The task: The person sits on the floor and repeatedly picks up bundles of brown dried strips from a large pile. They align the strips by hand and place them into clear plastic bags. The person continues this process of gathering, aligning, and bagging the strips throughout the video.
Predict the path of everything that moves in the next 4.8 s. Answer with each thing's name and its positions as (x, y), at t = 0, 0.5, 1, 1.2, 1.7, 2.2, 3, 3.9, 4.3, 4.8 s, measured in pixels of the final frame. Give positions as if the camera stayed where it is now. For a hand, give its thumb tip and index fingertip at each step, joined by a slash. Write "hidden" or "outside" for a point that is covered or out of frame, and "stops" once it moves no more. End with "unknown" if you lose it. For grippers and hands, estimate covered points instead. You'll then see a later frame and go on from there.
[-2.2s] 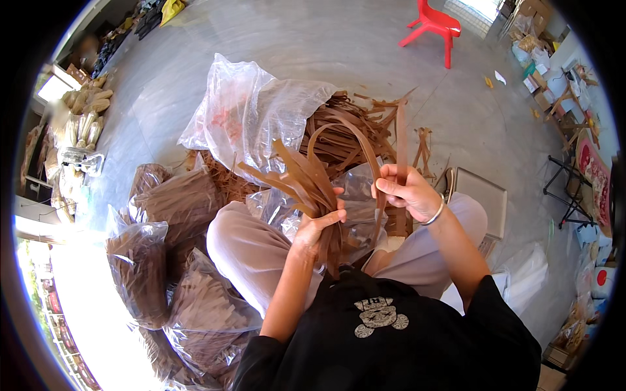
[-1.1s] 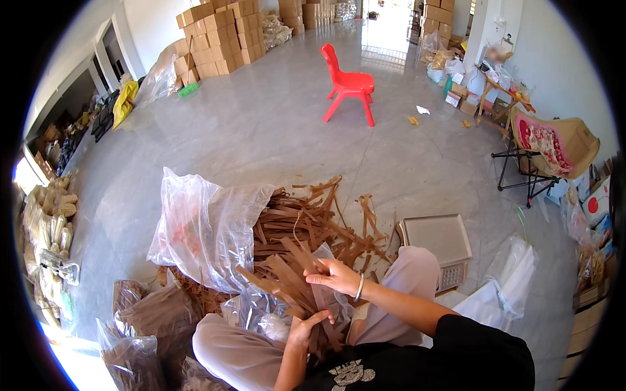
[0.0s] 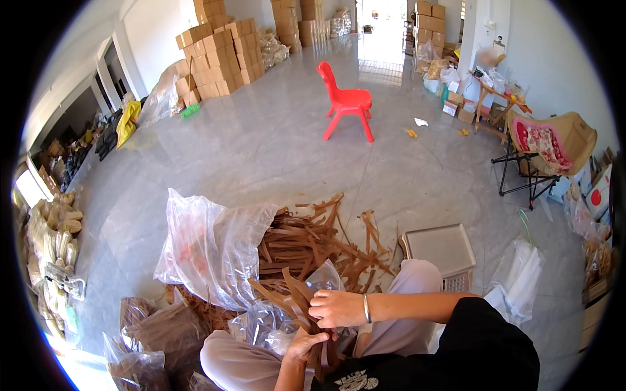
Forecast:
bundle of brown dried strips: (311, 318) (304, 321) (316, 343) (319, 352) (322, 347) (325, 318) (321, 301) (334, 268) (330, 281) (352, 238)
clear plastic bag: (272, 323) (272, 323) (272, 323) (272, 323) (272, 323) (272, 323) (272, 323) (272, 323) (272, 323) (294, 316)
left hand: (328, 335)/(327, 320) (315, 335)/(318, 321) (334, 340)/(339, 336) (344, 344)/(345, 345) (333, 331)/(341, 328) (285, 314)/(305, 325) (264, 310)/(272, 304) (331, 313)/(324, 305) (321, 306)/(327, 297) (345, 299)/(329, 295)
right hand: (331, 328)/(331, 322) (323, 335)/(302, 324) (335, 340)/(295, 339) (327, 339)/(299, 340) (326, 326)/(307, 328) (348, 305)/(337, 300) (344, 302)/(337, 293) (348, 277)/(345, 267) (344, 285)/(335, 275) (358, 254)/(359, 243)

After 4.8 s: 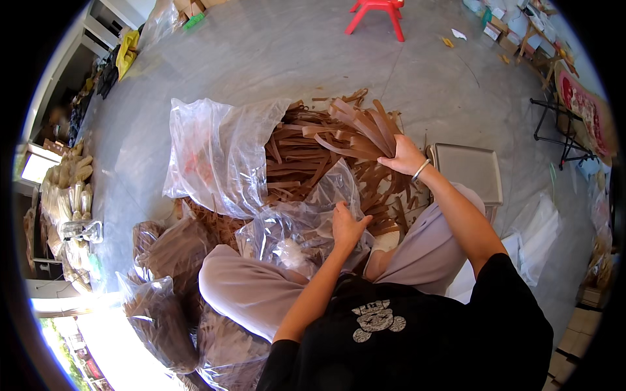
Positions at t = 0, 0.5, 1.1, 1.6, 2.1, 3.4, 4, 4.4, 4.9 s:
bundle of brown dried strips: (377, 140) (356, 197) (349, 206) (316, 236) (312, 251) hidden hidden hidden hidden
clear plastic bag: (303, 227) (290, 234) (284, 236) (289, 238) (291, 235) (286, 220) stops
left hand: (362, 211)/(345, 204) (288, 217)/(291, 223) (301, 220)/(305, 222) (345, 231)/(343, 229) (341, 244)/(337, 240) (345, 234)/(344, 236) stops
right hand: (382, 160)/(384, 146) (382, 203)/(377, 193) (380, 205)/(373, 199) (341, 232)/(342, 227) (336, 256)/(329, 253) (320, 161)/(307, 135) (335, 166)/(314, 129) (337, 161)/(312, 126) (335, 159)/(323, 127)

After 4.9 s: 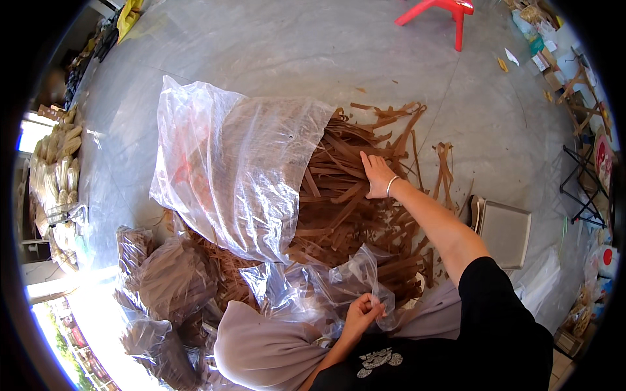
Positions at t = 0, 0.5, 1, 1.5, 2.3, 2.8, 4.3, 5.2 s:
bundle of long brown dried strips: (357, 168) (354, 172) (386, 197) (429, 237) (436, 268) (398, 282) (389, 303) (376, 329)
clear plastic bag: (318, 290) (316, 306) (330, 388) outside stops
left hand: (383, 305)/(379, 305) (382, 304)/(381, 304) (372, 299)/(361, 286) (375, 268)/(368, 245) (284, 298)/(249, 267) (326, 283)/(325, 225) (318, 298)/(356, 280) (367, 329)/(381, 290)
right hand: (371, 193)/(363, 150) (386, 187)/(374, 159) (430, 211)/(431, 204) (476, 265)/(467, 243) (453, 315)/(440, 271) (434, 337)/(419, 291) (397, 324)/(383, 310) (381, 355)/(411, 310)

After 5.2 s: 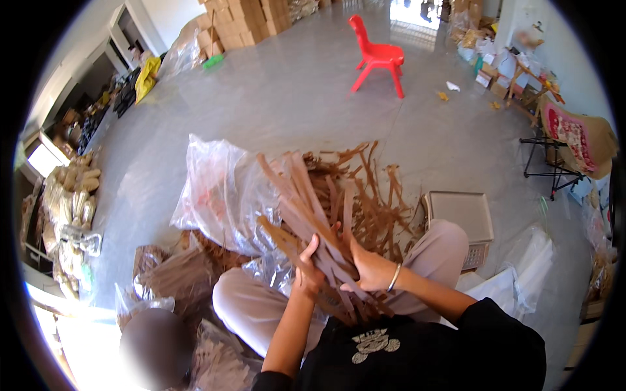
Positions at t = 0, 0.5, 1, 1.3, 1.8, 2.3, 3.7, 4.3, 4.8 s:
bundle of long brown dried strips: (328, 249) (327, 249) (340, 244) (344, 247) (343, 252) (346, 248) (356, 247) (342, 251) (347, 254)
left hand: (315, 237)/(327, 225) (330, 246)/(328, 234) (344, 245)/(332, 231) (336, 249)/(335, 231) (337, 245)/(330, 233) (345, 244)/(329, 229) (167, 231)/(150, 225) (334, 247)/(334, 240) (349, 240)/(342, 233)
right hand: (342, 285)/(347, 227) (359, 280)/(343, 240) (340, 260)/(339, 225) (353, 264)/(344, 237) (353, 279)/(339, 244) (346, 277)/(339, 243) (358, 263)/(347, 243) (353, 264)/(343, 241) (341, 267)/(337, 229)

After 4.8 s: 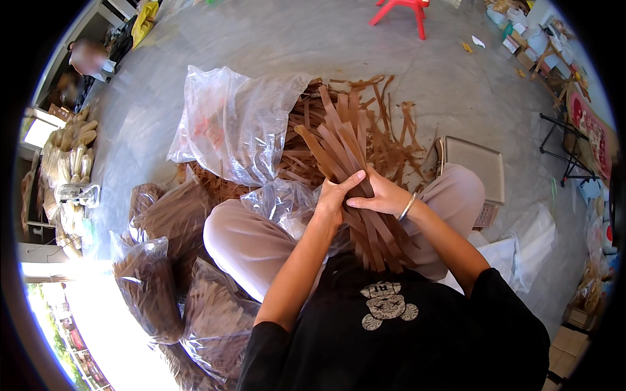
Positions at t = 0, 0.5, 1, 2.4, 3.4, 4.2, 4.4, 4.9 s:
bundle of long brown dried strips: (357, 188) (351, 186) (346, 180) (364, 188) (368, 194) (361, 179) (365, 178) (389, 166)
left hand: (361, 172)/(353, 164) (355, 192)/(352, 181) (359, 193)/(355, 179) (369, 190)/(373, 181) (363, 183)/(368, 174) (354, 145)/(364, 144) (359, 145)/(366, 141) (360, 147)/(362, 137)
right hand: (350, 201)/(348, 158) (369, 178)/(358, 167) (350, 228)/(366, 174) (324, 107)/(314, 100) (392, 189)/(386, 184) (344, 191)/(350, 145) (352, 178)/(350, 147) (386, 145)/(375, 149)

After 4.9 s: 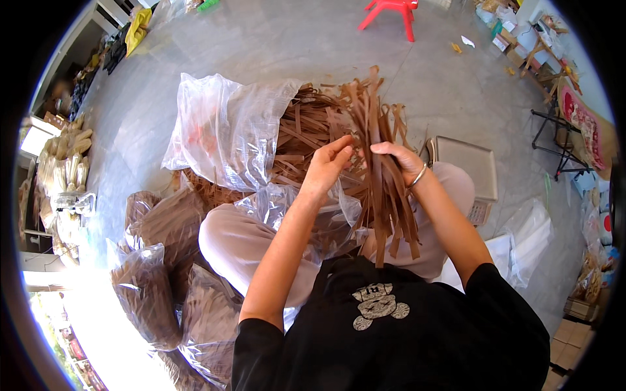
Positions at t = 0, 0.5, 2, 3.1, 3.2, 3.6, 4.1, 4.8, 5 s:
bundle of long brown dried strips: (379, 166) (413, 125) (373, 182) (358, 191) (347, 204) (345, 206) (317, 221) hidden hidden
clear plastic bag: (303, 217) (304, 212) (297, 210) (296, 203) (296, 203) (294, 199) (299, 193) (300, 197) (300, 192)
left hand: (350, 149)/(352, 140) (359, 210)/(336, 190) (357, 211)/(346, 191) (356, 231)/(348, 228) (356, 216)/(347, 216) (329, 194)/(327, 193) (347, 211)/(345, 210) (341, 223)/(334, 237) (331, 202)/(324, 220)
right hand: (376, 146)/(364, 151) (407, 106)/(403, 95) (385, 197)/(360, 186) (365, 202)/(345, 186) (358, 218)/(341, 191) (357, 222)/(341, 207) (333, 245)/(316, 228) (359, 170)/(356, 162) (345, 160)/(344, 124)

